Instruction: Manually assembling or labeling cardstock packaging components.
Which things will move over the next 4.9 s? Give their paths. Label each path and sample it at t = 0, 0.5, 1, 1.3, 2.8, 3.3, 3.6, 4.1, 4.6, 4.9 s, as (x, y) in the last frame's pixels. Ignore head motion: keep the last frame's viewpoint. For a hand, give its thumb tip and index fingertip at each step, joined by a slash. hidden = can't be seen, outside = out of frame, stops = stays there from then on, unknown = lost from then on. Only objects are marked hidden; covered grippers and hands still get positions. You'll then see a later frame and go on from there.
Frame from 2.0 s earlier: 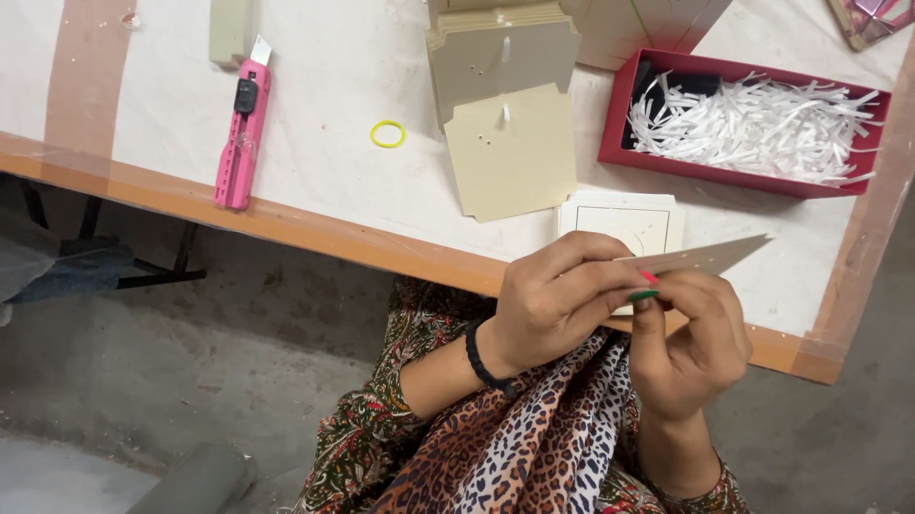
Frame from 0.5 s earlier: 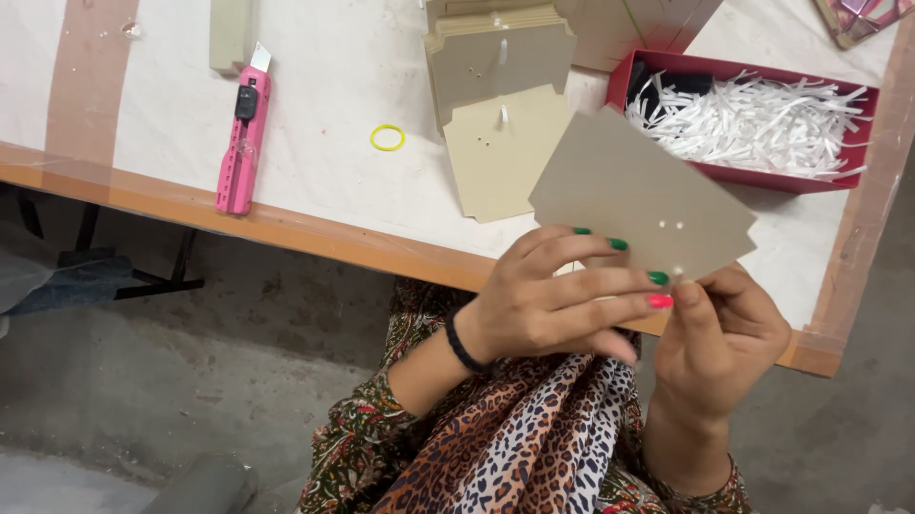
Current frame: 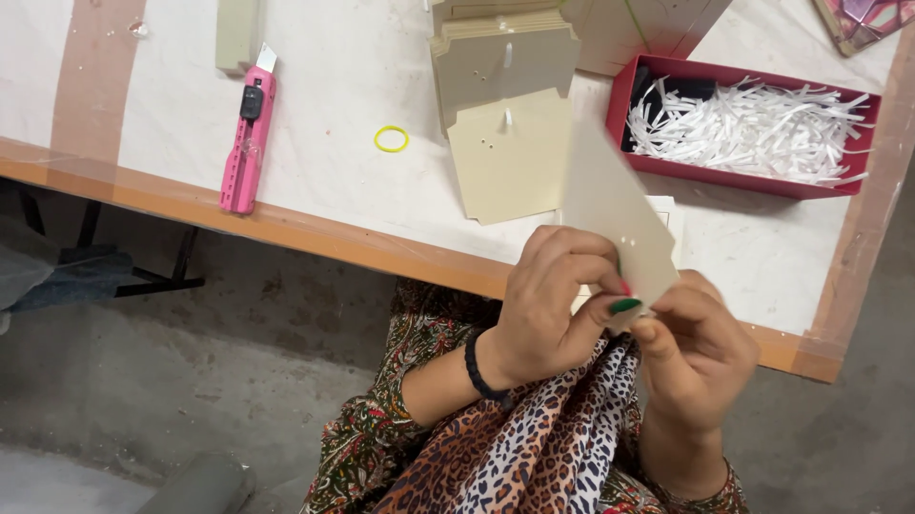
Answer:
beige notched card: (618, 228) (680, 235) (655, 245) (619, 230) (521, 153) stops
short white ribbon: (639, 314) (634, 295) (639, 314) (640, 310) (522, 113) stops
short white ribbon: hidden hidden hidden hidden hidden (646, 270) (633, 303) (635, 283) (638, 289) (631, 285)
left hand: (633, 295)/(616, 277) (628, 307)/(625, 282) (624, 310)/(610, 299) (624, 309)/(606, 297) (482, 170)/(448, 155) (621, 271)/(646, 292) (631, 312)/(629, 296) (611, 303)/(619, 291) (616, 307)/(626, 294) (621, 302)/(630, 280)
right hand: (645, 313)/(649, 297) (662, 309)/(660, 305) (625, 334)/(645, 316) (630, 324)/(648, 308) (654, 114)/(662, 107) (669, 254)/(661, 260) (632, 289)/(636, 280) (627, 300)/(644, 269) (626, 294)/(633, 275) (629, 295)/(634, 276)

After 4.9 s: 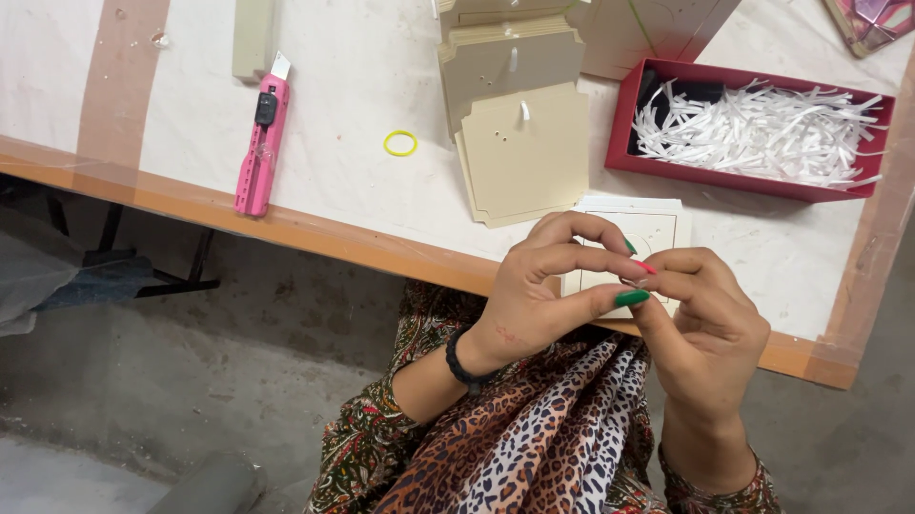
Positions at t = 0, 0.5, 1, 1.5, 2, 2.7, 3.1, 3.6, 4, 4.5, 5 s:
beige notched card: (643, 240) (643, 240) (643, 240) (643, 240) (643, 240) (637, 260) (692, 268) (707, 259) (688, 273) (710, 270) (663, 212)
short white ribbon: (636, 283) (634, 264) (640, 271) (644, 273) (640, 277) (677, 226) (744, 305) (692, 300) (720, 289) (715, 290) (708, 279)
left hand: (625, 299)/(634, 277) (629, 272)/(634, 269) (620, 284)/(631, 260) (629, 281)/(636, 263) (626, 286)/(617, 276) (618, 295)/(619, 209) (585, 274)/(624, 254) (632, 293)/(632, 280) (621, 288)/(625, 266) (619, 298)/(645, 287) (638, 338)/(661, 304)
right hand: (634, 293)/(640, 274) (629, 288)/(631, 270) (634, 287)/(635, 270) (634, 290)/(639, 272) (619, 301)/(621, 286) (662, 232)/(667, 229) (716, 318)/(719, 317) (640, 300)/(658, 284) (693, 296)/(688, 301) (702, 294)/(693, 300) (698, 300)/(694, 285)

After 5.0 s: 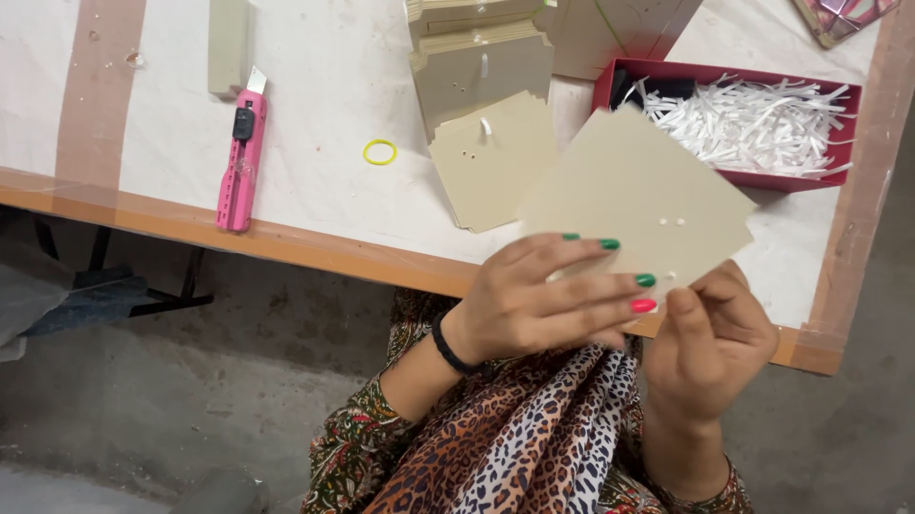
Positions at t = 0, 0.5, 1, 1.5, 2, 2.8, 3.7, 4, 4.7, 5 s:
beige notched card: (636, 210) (632, 206) (668, 242) (656, 248) (604, 228) (487, 160) (484, 124) (492, 138) stops
short white ribbon: (671, 276) (656, 292) (640, 296) (644, 293) (633, 306) (490, 105) stops
short white ribbon: hidden hidden hidden hidden hidden hidden hidden hidden (628, 248) (630, 268)
left hand: (622, 335)/(642, 300) (640, 289)/(638, 271) (616, 288)/(608, 277) (634, 303)/(625, 295) (622, 296)/(600, 287) (577, 274)/(539, 222) (475, 138)/(415, 82) (485, 141)/(408, 97) (600, 256)/(597, 260) (588, 256)/(598, 245)
right hand: (680, 294)/(676, 280) (665, 298)/(664, 291) (657, 303)/(659, 296) (661, 306)/(657, 307) (630, 317)/(642, 304) (662, 226)/(664, 231) (679, 106)/(684, 91) (674, 133)/(680, 124) (625, 272)/(637, 242) (654, 251)/(644, 252)

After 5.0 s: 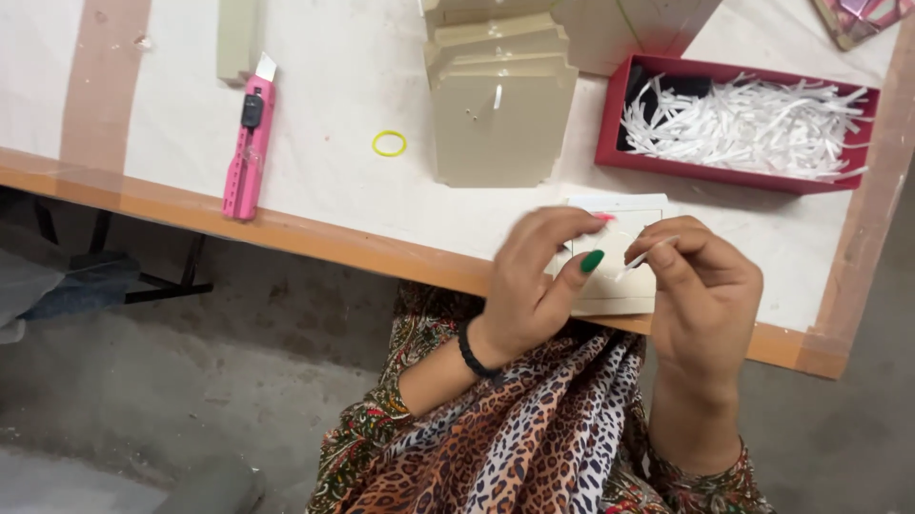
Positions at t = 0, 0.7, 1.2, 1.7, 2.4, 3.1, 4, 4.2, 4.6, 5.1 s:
beige notched card: (615, 260) (615, 260) (615, 260) (605, 256) (669, 253) (678, 251) (707, 256) (686, 234) (661, 192) (642, 201)
short white ribbon: (633, 264) (638, 277) (631, 276) (617, 207) (723, 287) (641, 290) (665, 287) (675, 283) (666, 282) (640, 304)
left hand: (591, 251)/(602, 240) (619, 293)/(631, 271) (613, 283)/(625, 270) (592, 246)/(586, 190) (616, 252)/(638, 219) (626, 285)/(624, 270) (621, 293)/(633, 276) (632, 312)/(654, 292) (650, 339)/(658, 287) (638, 277)/(620, 268)
right hand: (659, 248)/(648, 248) (632, 283)/(636, 262) (618, 289)/(622, 268) (631, 210)/(635, 207) (714, 279)/(723, 279) (629, 302)/(650, 274) (675, 286)/(676, 289) (683, 282)/(682, 278) (675, 287)/(671, 284) (642, 305)/(650, 281)

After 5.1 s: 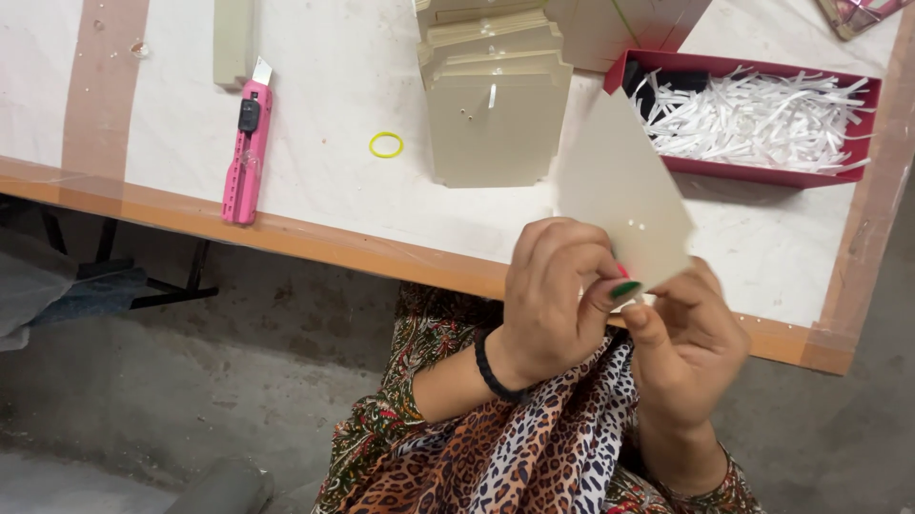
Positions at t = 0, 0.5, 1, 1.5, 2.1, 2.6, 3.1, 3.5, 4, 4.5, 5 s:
beige notched card: (625, 200) (650, 215) (666, 226) (656, 231) (578, 262) (541, 242) (538, 188) (517, 159) (514, 170) stops
short white ribbon: (636, 300) (641, 292) (635, 286) (631, 278) (585, 295) (567, 303) (547, 241) (532, 194) (514, 137) stops
short white ribbon: hidden hidden hidden hidden hidden hidden hidden hidden hidden (744, 146) (643, 287)
left hand: (633, 274)/(614, 265) (622, 277)/(606, 265) (618, 275)/(605, 266) (626, 281)/(620, 269) (603, 293)/(581, 282) (585, 304)/(563, 293) (551, 267)/(539, 251) (527, 258)/(520, 249) (550, 264)/(548, 253) (566, 267)/(561, 253) (634, 305)/(623, 301)
right hand: (638, 301)/(646, 277) (641, 317)/(660, 278) (662, 291)/(657, 283) (660, 290)/(645, 288) (647, 284)/(612, 271) (611, 304)/(615, 296) (613, 180)/(622, 186) (549, 99)/(555, 82) (695, 133)/(695, 109) (735, 162)/(736, 154) (666, 291)/(656, 280)

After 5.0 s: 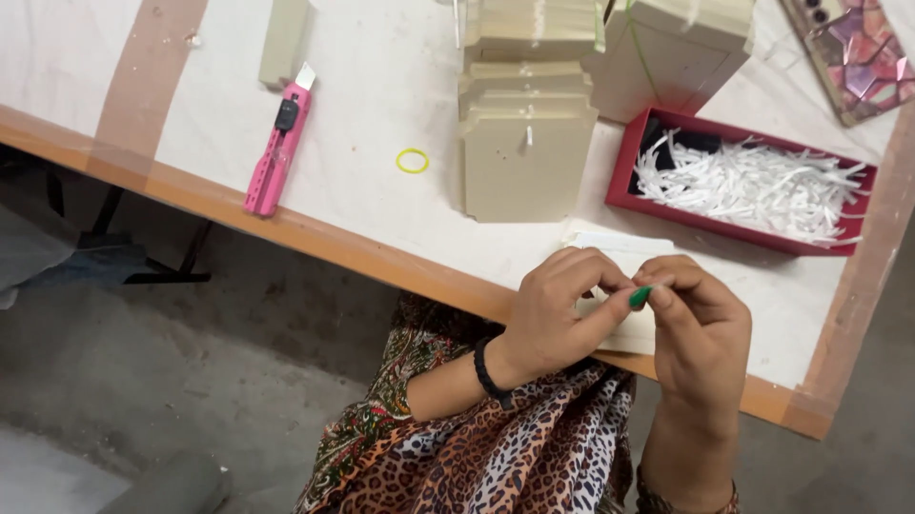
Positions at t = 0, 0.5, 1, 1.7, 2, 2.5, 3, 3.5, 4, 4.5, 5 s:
beige notched card: (626, 311) (626, 311) (626, 311) (626, 311) (626, 311) (616, 274) (618, 277) (664, 294) (678, 251) (714, 283) (712, 282)
short white ribbon: (638, 286) (642, 301) (649, 295) (643, 238) (658, 247) (649, 228) (651, 230) (726, 298) (696, 301) (676, 309) (701, 301)
left hand: (628, 299)/(619, 295) (627, 329)/(636, 317) (622, 305)/(635, 289) (592, 269)/(590, 216) (616, 266)/(609, 198) (618, 229)/(619, 185) (631, 258)/(630, 188) (644, 272)/(659, 232) (637, 252)/(638, 223) (665, 308)/(667, 292) (652, 292)/(670, 276)
right hand: (657, 293)/(650, 283) (646, 301)/(639, 301) (639, 310)/(654, 284) (646, 243)/(650, 239) (660, 246)/(663, 244) (650, 232)/(654, 219) (659, 235)/(662, 220) (715, 303)/(714, 301) (697, 305)/(702, 304) (666, 303)/(679, 300) (710, 309)/(704, 306)

